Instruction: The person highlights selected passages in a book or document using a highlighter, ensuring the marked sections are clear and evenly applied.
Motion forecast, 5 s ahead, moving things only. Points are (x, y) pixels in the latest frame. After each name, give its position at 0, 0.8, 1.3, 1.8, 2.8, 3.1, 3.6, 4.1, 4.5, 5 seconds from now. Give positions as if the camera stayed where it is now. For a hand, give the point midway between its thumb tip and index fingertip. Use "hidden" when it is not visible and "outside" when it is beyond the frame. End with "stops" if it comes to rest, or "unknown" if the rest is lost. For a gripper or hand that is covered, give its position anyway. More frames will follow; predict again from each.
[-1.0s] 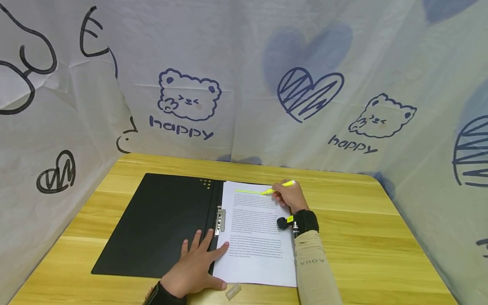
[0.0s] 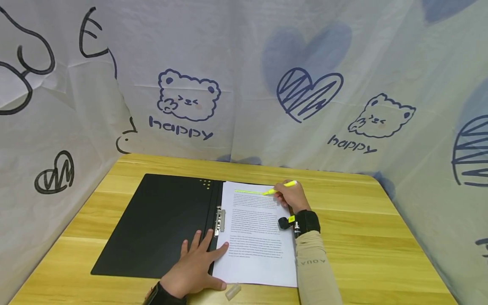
yellow highlighter: (280, 188) (281, 188) (281, 188) (282, 188) (294, 180) (272, 187) (255, 187) stops
right hand: (272, 187) (274, 187) (274, 187) (275, 187) (294, 178) (268, 185) (249, 185) (245, 188) stops

